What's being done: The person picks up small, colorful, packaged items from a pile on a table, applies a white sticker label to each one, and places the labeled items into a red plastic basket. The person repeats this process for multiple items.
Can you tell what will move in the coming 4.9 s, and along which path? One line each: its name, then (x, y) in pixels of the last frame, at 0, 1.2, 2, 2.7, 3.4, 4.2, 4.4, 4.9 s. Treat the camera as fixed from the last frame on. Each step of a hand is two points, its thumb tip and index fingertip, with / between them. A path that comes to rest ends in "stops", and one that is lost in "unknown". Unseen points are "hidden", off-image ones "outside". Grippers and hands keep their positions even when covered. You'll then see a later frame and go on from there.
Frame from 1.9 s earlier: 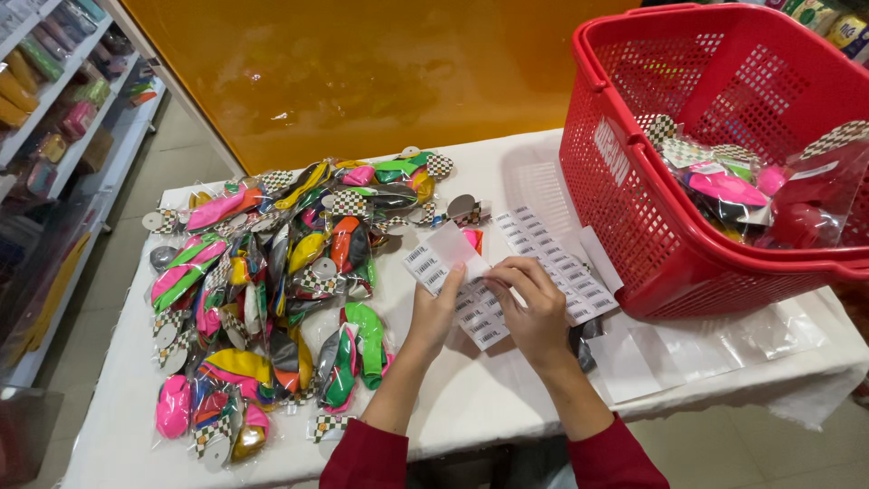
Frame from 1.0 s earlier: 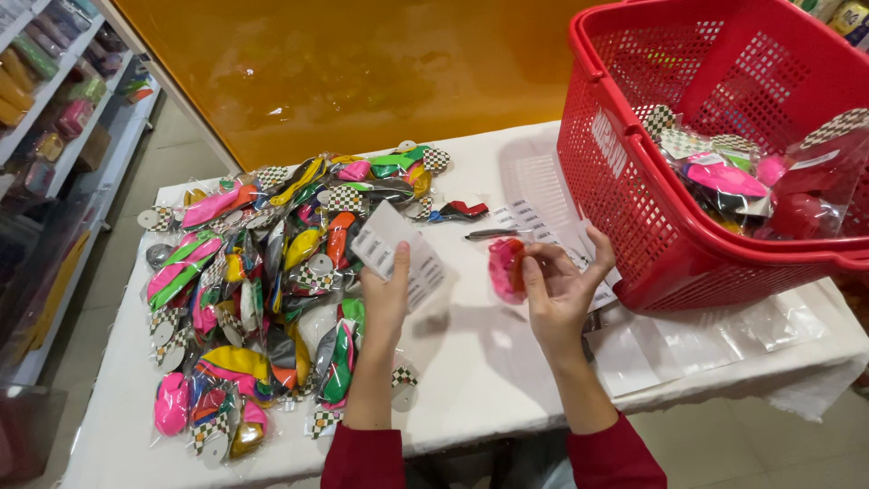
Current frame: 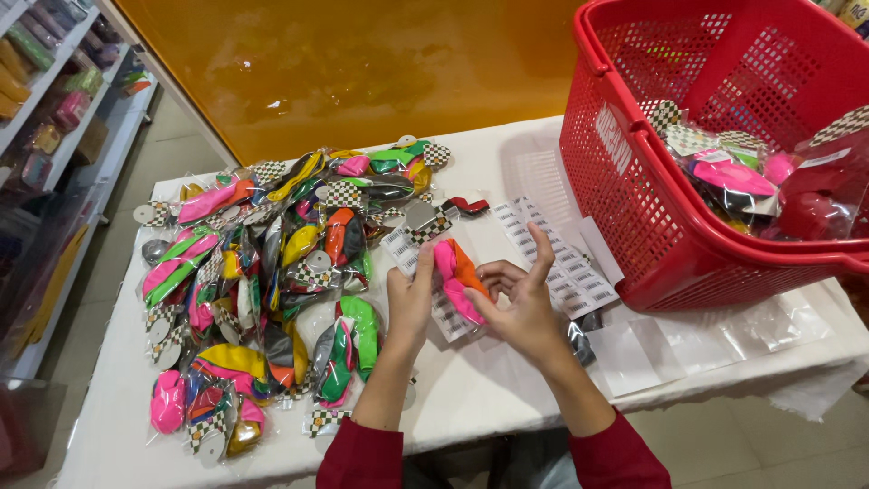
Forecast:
barcode sticker sheet: (424, 278) (448, 270) (462, 278) (423, 259) (433, 266) (470, 270) (502, 243) (492, 254)
pink and orange balloon packet: (454, 274) (481, 290) (490, 303) (467, 255) (813, 154) hidden hidden hidden
left hand: (427, 250)/(440, 274) (461, 257)/(463, 299) (487, 271)/(473, 308) (394, 237)/(406, 254) (385, 246)/(383, 255) (421, 248)/(440, 250) (402, 257)/(406, 235) (168, 444)/(140, 447)
right hand: (469, 292)/(537, 225) (485, 274)/(489, 273) (487, 275)/(491, 269) (486, 279)/(499, 253) outside (478, 263)/(497, 217) (517, 246)/(537, 219) (506, 256)/(522, 235)

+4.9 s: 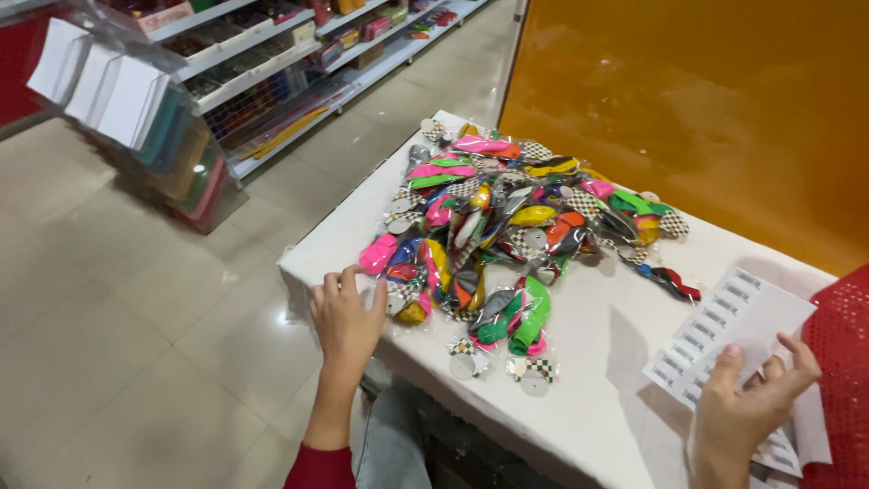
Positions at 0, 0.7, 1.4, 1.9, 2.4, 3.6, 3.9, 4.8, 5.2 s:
barcode sticker sheet: (726, 340) (714, 349) (756, 346) (669, 337) (658, 321) (652, 321) (640, 315) (620, 291) (640, 296)
green, grey and red balloon packet: (492, 321) (492, 321) (610, 314) (603, 389) (605, 386) (600, 388) (606, 379) (643, 327) (655, 342)
left hand: (382, 283)/(363, 271) (478, 410)/(490, 365) (636, 259)/(636, 231) (660, 336)/(650, 348) (672, 320)/(671, 328) (664, 319)/(664, 320) (656, 290)/(646, 287) (636, 282)/(615, 306) (672, 307)/(647, 330)
right hand: (739, 351)/(780, 345) (727, 356)/(758, 345) (767, 355)/(805, 351) (721, 349)/(704, 334) (693, 344)/(699, 329) (703, 345)/(704, 342) (697, 355)/(704, 355) (670, 353)/(759, 334) (725, 350)/(748, 347)

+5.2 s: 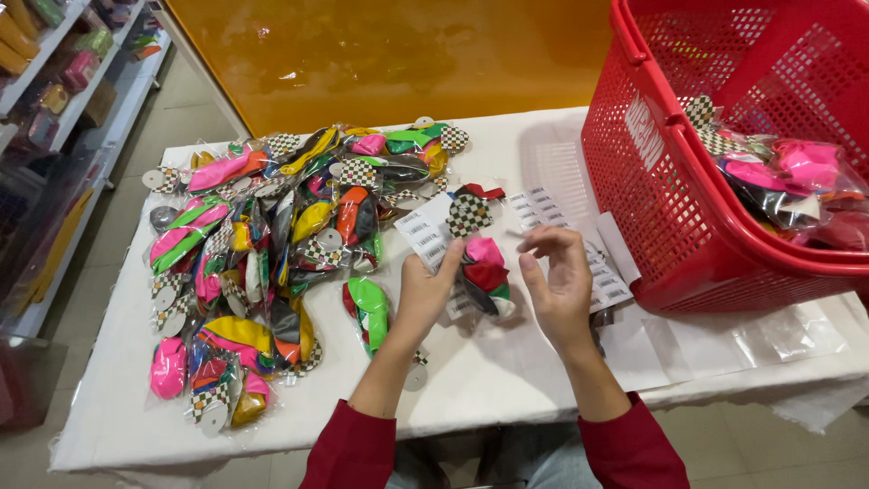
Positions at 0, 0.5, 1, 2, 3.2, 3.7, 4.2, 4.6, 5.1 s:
barcode sticker sheet: (434, 244) (453, 249) (451, 252) (421, 248) (488, 244) (486, 262) (488, 263) (492, 264) (515, 253)
green, grey and red balloon packet: (482, 265) (494, 278) (498, 285) (566, 215) hidden hidden hidden hidden hidden
green and pink balloon packet: (368, 314) (368, 314) (368, 314) (368, 314) (368, 314) (368, 314) (368, 314) (369, 318) (372, 260)
left hand: (465, 237)/(457, 272) (484, 248)/(475, 283) (498, 268)/(476, 287) (410, 230)/(407, 239) (409, 258)/(391, 234) unknown
right hand: (518, 254)/(533, 237) (500, 257)/(510, 256) (501, 261)/(510, 262) (580, 261)/(616, 236) (490, 259)/(521, 217) (490, 270)/(517, 231) (489, 272)/(512, 235) (496, 273)/(519, 234) (536, 257)/(562, 223)

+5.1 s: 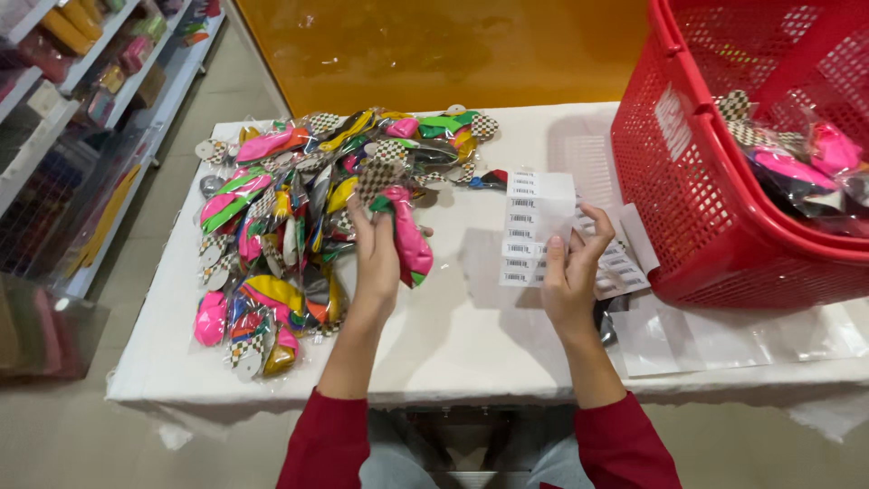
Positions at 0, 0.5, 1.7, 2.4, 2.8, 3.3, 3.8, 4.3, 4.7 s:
barcode sticker sheet: (538, 230) (527, 224) (469, 234) (449, 225) (418, 217) (427, 219) (461, 228) (469, 228) (473, 229)
green and pink balloon packet: (402, 231) (478, 250) (495, 229) (477, 240) (511, 223) (479, 235) (511, 263) (518, 267) (519, 269)
left hand: (387, 213)/(364, 184) (481, 241)/(469, 209) (500, 241)/(488, 231) (466, 216)/(466, 216) (435, 211)/(424, 204) (456, 210)/(439, 204) (513, 243)/(491, 251) (530, 241)/(496, 251) (527, 254)/(506, 259)
right hand: (558, 235)/(585, 202) (550, 236)/(552, 228) (512, 248)/(506, 234) (528, 253)/(553, 213) (524, 256)/(598, 205) (499, 269)/(545, 210) (520, 247)/(525, 243) stops

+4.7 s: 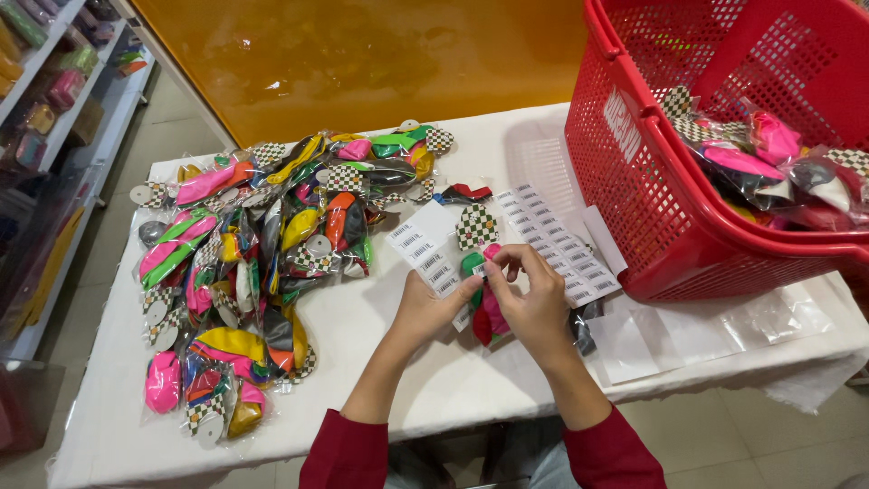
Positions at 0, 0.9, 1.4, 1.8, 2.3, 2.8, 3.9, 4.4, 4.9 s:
barcode sticker sheet: (433, 253) (392, 242) (413, 261) (439, 273) (462, 287) (481, 268) (483, 279) (499, 261) (496, 267)
green and pink balloon packet: (485, 288) (450, 258) (806, 165) (727, 186) stops
pink and black balloon packet: (162, 380) (162, 380) (162, 380) (162, 380) (162, 380) (162, 380) (29, 476) (347, 238) (371, 234)
left hand: (491, 272)/(471, 279) (408, 244)/(393, 229) (403, 249)/(395, 221) (434, 254)/(425, 253) (455, 264)/(441, 291) (306, 319)/(311, 303) outside/(5, 488) (347, 242)/(343, 229) (382, 246)/(365, 197)
right hand: (486, 264)/(494, 263) (473, 286)/(486, 252) (826, 204)/outside (645, 260)/(648, 243) (473, 261)/(487, 221) (495, 256)/(505, 222) (494, 261)/(498, 230) (526, 247)/(539, 220) (530, 252)/(542, 224)

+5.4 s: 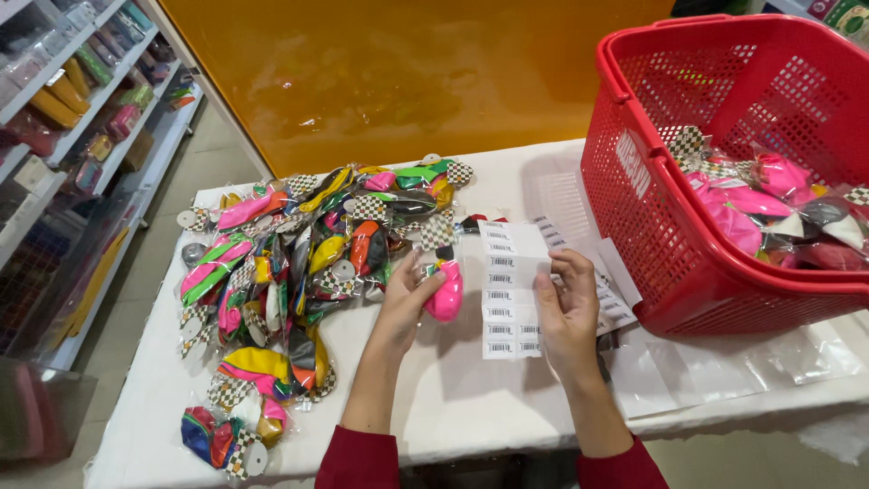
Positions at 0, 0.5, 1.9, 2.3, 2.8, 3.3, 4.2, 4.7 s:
barcode sticker sheet: (515, 289) (498, 285) (446, 275) (432, 267) (408, 256) (427, 254) (458, 267) (426, 255)
pink and black balloon packet: (443, 283) (460, 300) (465, 327) (462, 312) (489, 263) (468, 289) (491, 314) (475, 293)
left hand: (445, 278)/(419, 244) (484, 312)/(490, 277) (466, 275)/(468, 285) (444, 267)/(441, 258) (424, 268)/(419, 253) (457, 270)/(457, 289) (494, 292)/(482, 317) (467, 275)/(461, 276)
right hand: (543, 277)/(552, 259) (524, 280)/(514, 262) (486, 296)/(485, 294) (464, 321)/(517, 251) (496, 294)/(547, 245) (505, 287)/(524, 256) (499, 294)/(505, 289) (497, 298)/(509, 278)

